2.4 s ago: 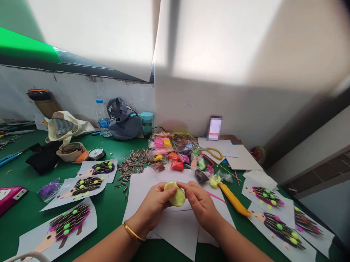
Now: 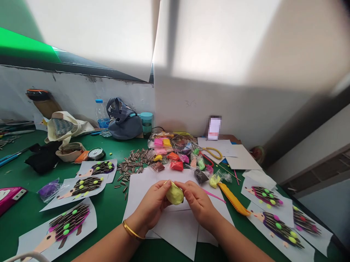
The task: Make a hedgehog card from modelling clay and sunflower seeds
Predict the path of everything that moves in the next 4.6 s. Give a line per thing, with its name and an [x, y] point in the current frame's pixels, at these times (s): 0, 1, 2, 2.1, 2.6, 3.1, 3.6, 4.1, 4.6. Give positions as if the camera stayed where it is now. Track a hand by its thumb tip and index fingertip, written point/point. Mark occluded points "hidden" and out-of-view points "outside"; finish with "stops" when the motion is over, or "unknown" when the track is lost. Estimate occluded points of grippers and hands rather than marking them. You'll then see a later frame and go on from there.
yellow modelling clay piece: [175, 194] [175, 191] [176, 195] [176, 196] [178, 201] [175, 193] [180, 193] [181, 194] [179, 192]
left hand: [173, 181]/[176, 186] [178, 188]/[177, 187] [181, 192]/[180, 192] [181, 192]/[180, 193] [185, 197]/[183, 198] [181, 191]/[180, 191] [180, 191]/[180, 187] [181, 193]/[181, 187] [179, 189]/[177, 181]
right hand: [185, 191]/[174, 183] [188, 188]/[179, 182] [187, 188]/[177, 186] [187, 188]/[176, 186] [184, 191]/[174, 188] [181, 193]/[178, 188] [185, 187]/[183, 191] [183, 192]/[182, 191] [184, 190]/[182, 187]

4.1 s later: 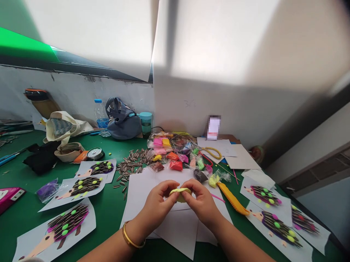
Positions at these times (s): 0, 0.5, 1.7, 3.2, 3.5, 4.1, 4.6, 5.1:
yellow modelling clay piece: [180, 194] [178, 192] [183, 186] stops
small white card with hedgehog face and legs: [179, 205] [179, 205] [180, 198] stops
left hand: [180, 193]/[181, 187] [178, 189]/[176, 181] [174, 199]/[177, 183] [170, 188]/[176, 185] [171, 188]/[176, 185] [170, 194]/[175, 178] [171, 196]/[181, 189] [169, 196]/[176, 176]
right hand: [182, 192]/[181, 191] [183, 190]/[181, 187] [187, 185]/[184, 176] [188, 182]/[183, 178] [188, 182]/[183, 179] [191, 183]/[181, 176] [198, 186]/[185, 172] [195, 187]/[188, 178]

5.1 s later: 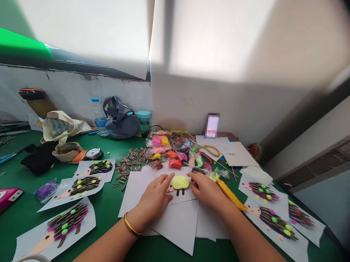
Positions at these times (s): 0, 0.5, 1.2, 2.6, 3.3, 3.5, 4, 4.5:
yellow modelling clay piece: [180, 182] [179, 184] [177, 185] [178, 181] [178, 184] [179, 184] [176, 188] [176, 190]
small white card with hedgehog face and legs: [180, 191] [180, 191] [180, 191] [180, 191] [180, 191] [177, 194] [178, 198] [177, 199]
left hand: [168, 194]/[175, 174] [166, 196]/[176, 174] [167, 196]/[175, 174] [168, 196]/[175, 175] [170, 198]/[175, 175] [170, 198]/[175, 175] [173, 200]/[172, 176] [178, 205]/[174, 185]
right hand: [194, 185]/[187, 175] [186, 188]/[179, 175] [182, 188]/[174, 180] [178, 190]/[171, 185] [183, 186]/[177, 173] [188, 183]/[182, 170] [188, 187]/[179, 173] [188, 189]/[177, 182]

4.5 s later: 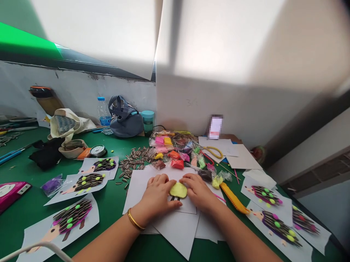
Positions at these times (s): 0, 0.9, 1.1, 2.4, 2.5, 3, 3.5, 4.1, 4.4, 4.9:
left hand: [180, 205]/[177, 185] [178, 209]/[176, 182] [178, 209]/[176, 182] [176, 207]/[176, 177] [177, 207]/[176, 178] [178, 208]/[176, 182] [176, 208]/[177, 181] [177, 208]/[176, 181] stops
right hand: [190, 190]/[179, 182] [193, 189]/[182, 182] [193, 190]/[181, 184] [190, 196]/[185, 175] [190, 192]/[184, 176] [189, 189]/[178, 180] [188, 188]/[179, 180] [190, 191]/[179, 182] [192, 188]/[182, 176] [194, 192]/[184, 184]

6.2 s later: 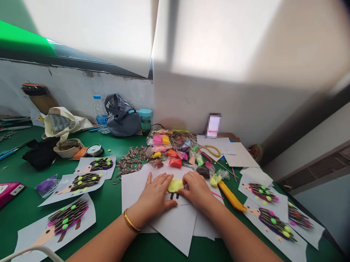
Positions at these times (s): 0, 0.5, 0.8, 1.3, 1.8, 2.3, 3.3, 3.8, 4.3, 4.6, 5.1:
right hand: [179, 190]/[185, 186] [177, 187]/[182, 185] [180, 185]/[184, 184] [173, 186]/[179, 184] [189, 176]/[186, 175] [187, 178]/[185, 175] [190, 172]/[189, 165] [186, 177]/[182, 179] [186, 179]/[182, 180] [184, 178]/[181, 179] [180, 184]/[179, 183]

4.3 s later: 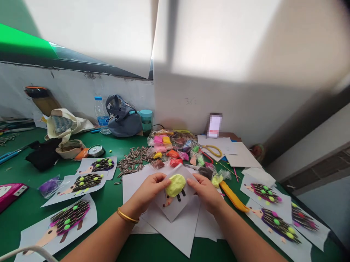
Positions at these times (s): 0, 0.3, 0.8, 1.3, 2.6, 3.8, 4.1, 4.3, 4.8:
left hand: [172, 178]/[173, 185] [177, 187]/[176, 190] [180, 193]/[176, 189] [180, 192]/[175, 186] [174, 203]/[175, 172] stops
right hand: [187, 179]/[183, 180] [185, 178]/[182, 179] [181, 184]/[180, 183] [180, 185]/[179, 184] [193, 191]/[181, 185] [192, 188]/[180, 179] [191, 191]/[179, 176] [191, 191]/[178, 177] [189, 191]/[176, 178]

